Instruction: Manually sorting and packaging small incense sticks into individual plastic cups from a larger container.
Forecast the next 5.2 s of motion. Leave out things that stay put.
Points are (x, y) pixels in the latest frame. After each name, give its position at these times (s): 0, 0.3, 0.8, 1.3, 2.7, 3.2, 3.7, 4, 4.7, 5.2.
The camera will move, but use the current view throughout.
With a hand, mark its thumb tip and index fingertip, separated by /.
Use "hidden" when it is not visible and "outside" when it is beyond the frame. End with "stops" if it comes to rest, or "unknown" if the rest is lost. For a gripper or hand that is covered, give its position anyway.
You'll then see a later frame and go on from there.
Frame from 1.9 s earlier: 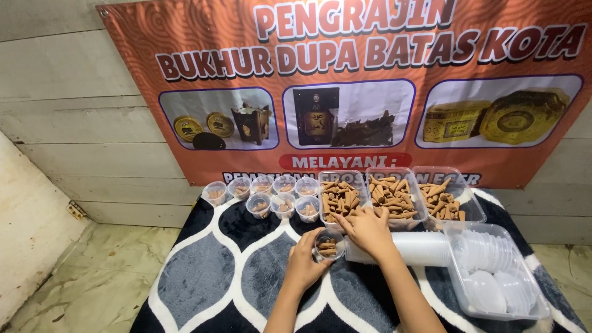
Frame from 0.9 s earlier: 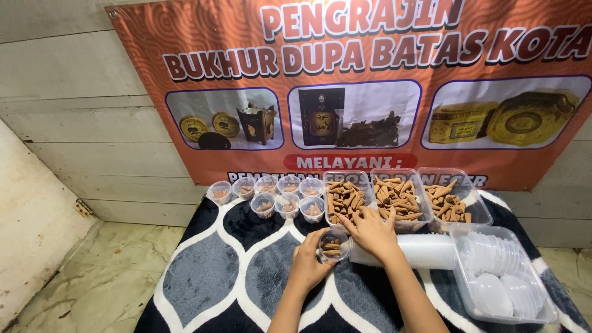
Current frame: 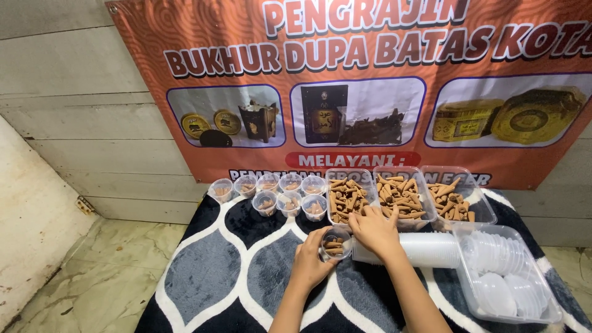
small clear plastic cup of incense cones: (336, 245) (335, 245) (332, 246) (329, 244) (312, 237) (350, 250) (359, 255) (355, 259) stops
round clear plastic lid: hidden hidden hidden hidden (465, 220) (351, 244) (361, 251) stops
left hand: (338, 257)/(332, 228) (338, 258)/(331, 228) (339, 256)/(329, 228) (337, 256)/(328, 228) (328, 252)/(305, 227) (358, 265)/(343, 235) (356, 279)/(358, 234) (346, 254)/(355, 239) (349, 252)/(354, 244) (354, 254)/(356, 248)
right hand: (353, 215)/(353, 229) (349, 213)/(352, 225) (334, 227)/(332, 230) (337, 233)/(331, 239) (467, 218)/(467, 220) (367, 235)/(371, 249) (378, 250)/(372, 239) (370, 256)/(362, 244) (364, 250)/(362, 246) (359, 251)/(357, 243)

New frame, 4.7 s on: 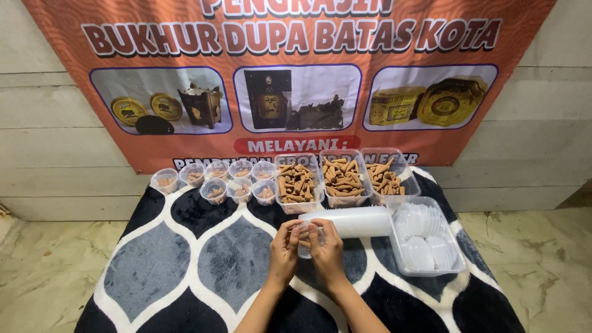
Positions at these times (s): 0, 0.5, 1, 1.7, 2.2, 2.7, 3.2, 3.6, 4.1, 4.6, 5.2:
right hand: (312, 227)/(310, 224) (306, 229)/(305, 222) (315, 225)/(308, 216) (306, 228)/(306, 219) (306, 228)/(303, 219) (309, 228)/(305, 222) (320, 228)/(322, 220) (306, 230)/(307, 222) (307, 230)/(305, 225) (310, 230)/(314, 225) (306, 229)/(304, 222)

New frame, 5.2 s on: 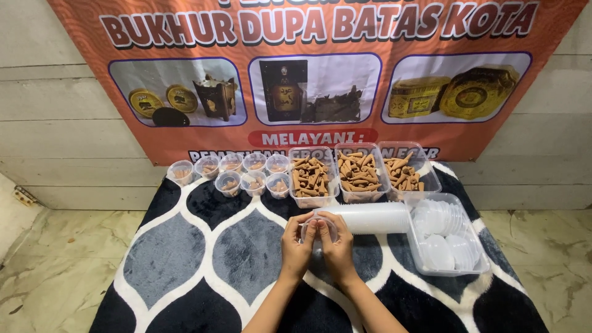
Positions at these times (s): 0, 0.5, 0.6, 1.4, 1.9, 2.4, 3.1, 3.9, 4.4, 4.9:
small clear plastic cup of incense cones: (317, 234) (327, 224) (324, 223) (316, 233) (315, 228) (317, 234) (311, 230) (317, 229) (309, 232) (313, 233)
round clear plastic lid: (317, 230) (326, 221) (323, 220) (316, 229) (314, 223) (317, 231) (309, 227) (316, 226) (308, 228) (313, 229)
left hand: (315, 223)/(314, 215) (327, 230)/(319, 217) (320, 227)/(318, 215) (312, 221)/(312, 213) (307, 221)/(308, 211) (314, 223)/(315, 216) (305, 221)/(306, 210) (317, 226)/(309, 212) (307, 222)/(305, 212) (312, 223)/(310, 212)
right hand: (319, 223)/(317, 215) (340, 217)/(338, 202) (339, 218)/(333, 206) (316, 226)/(316, 217) (329, 223)/(328, 221) (319, 225)/(316, 220) (322, 224)/(323, 220) (327, 222)/(323, 212) (314, 226)/(321, 225) (315, 225)/(313, 215)

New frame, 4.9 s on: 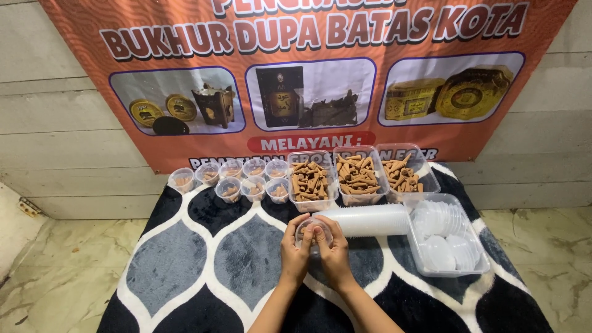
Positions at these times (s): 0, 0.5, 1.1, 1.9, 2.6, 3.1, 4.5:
small clear plastic cup of incense cones: (314, 237) (315, 232) (316, 233) (313, 235) (316, 231) (328, 223) (307, 235)
round clear plastic lid: (314, 233) (315, 226) (315, 230) (313, 232) (316, 227) (328, 219) (306, 232)
left hand: (312, 227)/(310, 217) (304, 225)/(305, 217) (314, 226)/(301, 213) (313, 230)/(310, 215) (311, 225)/(308, 212) (322, 230)/(316, 219) (305, 225)/(298, 214)
right hand: (316, 229)/(314, 219) (321, 226)/(327, 222) (318, 228)/(321, 218) (320, 226)/(317, 217) (319, 225)/(322, 213) (336, 219)/(336, 211) (308, 234)/(317, 225)

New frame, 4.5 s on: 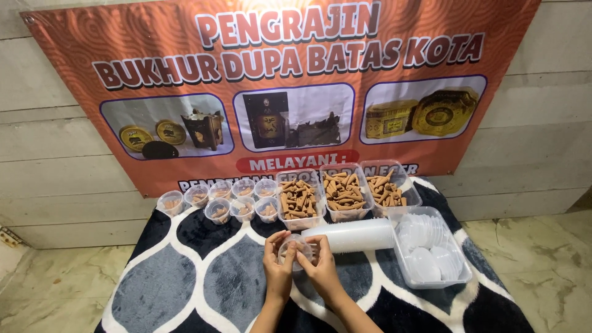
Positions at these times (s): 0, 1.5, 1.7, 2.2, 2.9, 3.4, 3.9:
small clear plastic cup of incense cones: (295, 253) (303, 252) (302, 255) (300, 255) (305, 248) stops
round clear plastic lid: (294, 251) (303, 250) (301, 252) (300, 253) (304, 244) (306, 249) (309, 248)
left hand: (293, 244)/(286, 233) (297, 248)/(293, 231) (297, 246)/(298, 238) stops
right hand: (296, 253)/(305, 244) (301, 252)/(304, 235) (309, 244)/(311, 241) (300, 248)/(301, 239) (314, 241)/(318, 237) (305, 244)/(307, 235) (307, 243)/(311, 236)

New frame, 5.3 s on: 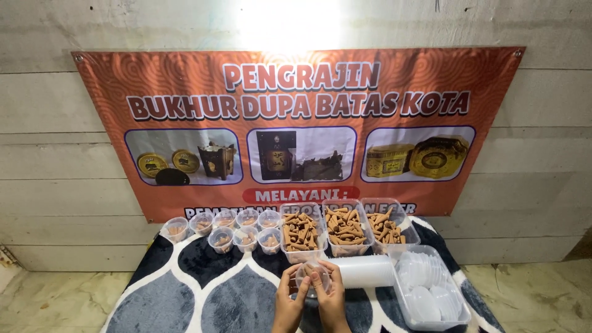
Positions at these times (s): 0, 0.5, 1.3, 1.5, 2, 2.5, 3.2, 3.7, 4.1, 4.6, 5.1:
small clear plastic cup of incense cones: (313, 281) (311, 284) (316, 276) (311, 281) (307, 286) (307, 285) (259, 283) (224, 272) (197, 257) (195, 244) (196, 242)
round clear plastic lid: (313, 278) (310, 281) (312, 272) (309, 277) (307, 283) (307, 282) (259, 280) (224, 269) (197, 254) (196, 241) (196, 239)
left hand: (310, 276)/(305, 267) (308, 277)/(304, 267) (313, 281)/(307, 267) (302, 276)/(304, 264) (301, 276)/(300, 265) (304, 276)/(303, 265) (257, 276)/(257, 280) (222, 276)/(209, 278) (185, 270)/(179, 267) (177, 254)/(188, 253) (182, 251)/(190, 252)
right hand: (313, 273)/(317, 263) (313, 272)/(319, 269) (324, 270)/(330, 267) (319, 273)/(324, 274) (307, 279)/(309, 269) (309, 278)/(311, 269) (270, 321)/(277, 283) (235, 307)/(231, 284) (208, 287)/(205, 267) (201, 275)/(202, 256) (201, 275)/(204, 256)

